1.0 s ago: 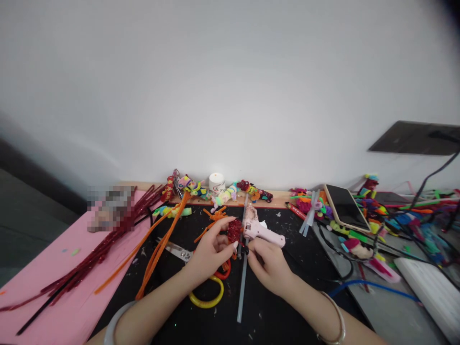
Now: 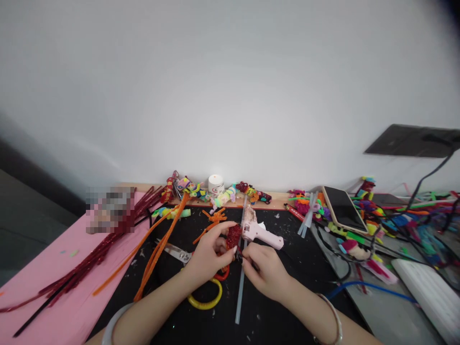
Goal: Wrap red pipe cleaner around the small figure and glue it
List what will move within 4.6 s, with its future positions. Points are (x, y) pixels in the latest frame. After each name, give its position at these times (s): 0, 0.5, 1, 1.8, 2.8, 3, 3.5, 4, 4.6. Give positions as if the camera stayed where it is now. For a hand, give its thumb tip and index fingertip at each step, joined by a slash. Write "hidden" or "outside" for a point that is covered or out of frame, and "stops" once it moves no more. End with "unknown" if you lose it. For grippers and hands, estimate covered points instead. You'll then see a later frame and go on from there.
red and orange pipe cleaner figure: (234, 237) (225, 222) (223, 218) (222, 217) (221, 217) (221, 217) (220, 217) (228, 225) (237, 239)
pale pink hot glue gun: (254, 230) (253, 229) (258, 230) (255, 243) (255, 240) (255, 241) (254, 229) (253, 227) (257, 229)
left hand: (236, 249)/(236, 226) (228, 229)/(224, 210) (224, 227)/(220, 206) (224, 226)/(218, 204) (222, 226)/(216, 204) (222, 226)/(215, 203) (223, 225)/(217, 205) (231, 236)/(229, 215) (238, 251)/(239, 227)
right hand: (246, 260)/(246, 269) (260, 239)/(259, 220) (255, 235)/(253, 229) (248, 247)/(253, 251) (247, 245)/(254, 249) (248, 245)/(254, 249) (261, 235)/(257, 223) (256, 246)/(254, 219) (255, 250)/(253, 257)

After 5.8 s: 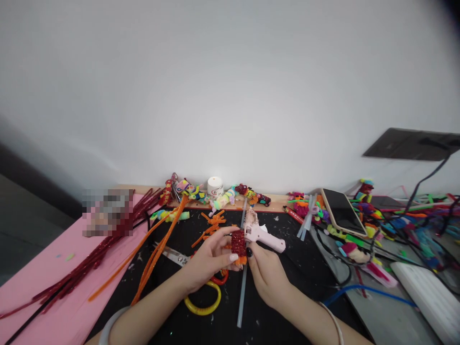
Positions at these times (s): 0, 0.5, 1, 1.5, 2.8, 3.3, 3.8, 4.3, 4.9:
red and orange pipe cleaner figure: (239, 245) (241, 243) (240, 244) (241, 243) (239, 242) (238, 242) (238, 242) (221, 219) (218, 217)
left hand: (239, 256)/(239, 229) (237, 252)/(240, 227) (239, 256)/(240, 228) (242, 259)/(241, 229) (240, 255)/(240, 228) (241, 253)/(240, 229) (237, 255)/(241, 233) (222, 227)/(215, 207) (216, 225)/(211, 208)

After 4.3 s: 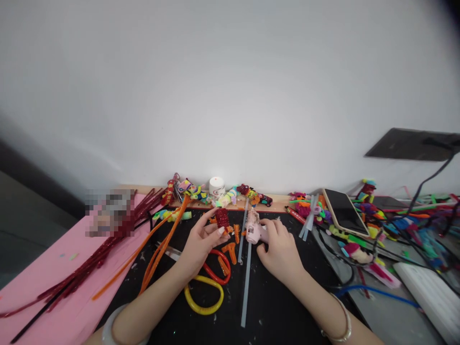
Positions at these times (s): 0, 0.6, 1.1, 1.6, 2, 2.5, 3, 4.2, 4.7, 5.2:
red and orange pipe cleaner figure: (223, 219) (220, 217) (222, 219) (222, 219) (222, 219) (221, 218) (220, 218) (219, 217) (237, 238) (239, 244)
pale pink hot glue gun: (256, 231) (257, 231) (257, 249) (256, 249) (257, 248) (257, 246) (257, 246) (259, 228) stops
left hand: (224, 227)/(217, 207) (219, 225)/(214, 208) (223, 228)/(218, 209) (222, 228)/(219, 208) (222, 228)/(217, 209) (221, 227)/(217, 208) (221, 227)/(216, 208) (221, 225)/(215, 206) (237, 251)/(235, 227) (239, 255)/(237, 232)
right hand: (267, 243)/(261, 225) (259, 240)/(258, 228) (248, 256)/(249, 251) (249, 257)/(250, 253) (250, 256)/(251, 254) (250, 254)/(253, 253) (251, 252)/(254, 254) (267, 237)/(266, 219) (246, 263)/(251, 257) (255, 255)/(252, 261)

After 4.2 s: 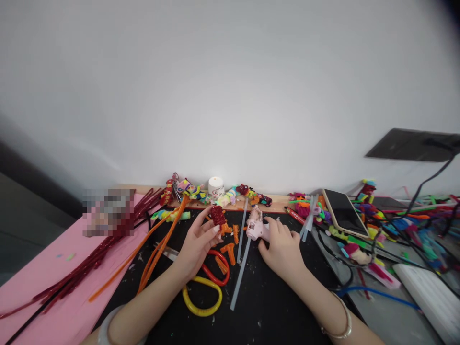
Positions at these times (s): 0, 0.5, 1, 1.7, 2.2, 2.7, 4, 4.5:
red and orange pipe cleaner figure: (218, 218) (236, 239) (238, 245) (241, 249) (243, 254) (244, 256) (243, 248) (243, 246)
left hand: (220, 226)/(214, 206) (236, 252)/(234, 228) (238, 257)/(236, 233) (239, 263)/(239, 235) (240, 267)/(241, 238) (240, 268)/(244, 239) (238, 258)/(242, 230) (237, 256)/(241, 229)
right hand: (266, 238)/(266, 220) (245, 264)/(250, 258) (254, 256)/(251, 262) (253, 256)/(252, 263) (254, 260)/(250, 267) (254, 263)/(246, 260) (246, 251)/(242, 258) (246, 248)/(238, 249)

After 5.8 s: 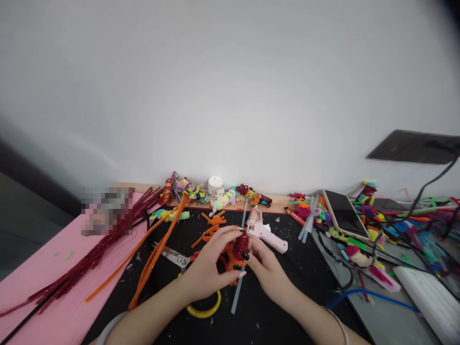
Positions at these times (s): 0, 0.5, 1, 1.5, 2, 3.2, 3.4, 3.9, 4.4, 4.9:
red and orange pipe cleaner figure: (241, 247) (239, 250) (238, 255) (237, 255) stops
left hand: (240, 272)/(243, 234) (237, 265)/(240, 231) (234, 264)/(242, 237) (236, 266)/(246, 241) stops
right hand: (244, 251)/(245, 259) (243, 257)/(243, 260) (243, 261)/(238, 255) (243, 261)/(239, 260) (242, 259)/(246, 263) stops

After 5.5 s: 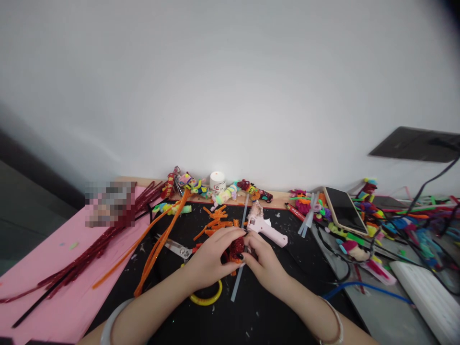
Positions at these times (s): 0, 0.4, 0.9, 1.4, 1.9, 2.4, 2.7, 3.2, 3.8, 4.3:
red and orange pipe cleaner figure: (236, 248) (237, 246) (240, 240) (240, 239) (238, 237) (240, 241) stops
left hand: (238, 260)/(246, 234) (240, 263)/(245, 231) (239, 254)/(243, 228) (239, 251)/(241, 226) (238, 247)/(238, 224) (238, 254)/(241, 225) (239, 255)/(241, 225) (240, 256)/(244, 230) stops
right hand: (242, 250)/(244, 255) (243, 247)/(247, 255) (242, 244)/(248, 251) (248, 239)/(243, 247) (241, 254)/(239, 241) (242, 256)/(241, 225) (240, 257)/(242, 232) stops

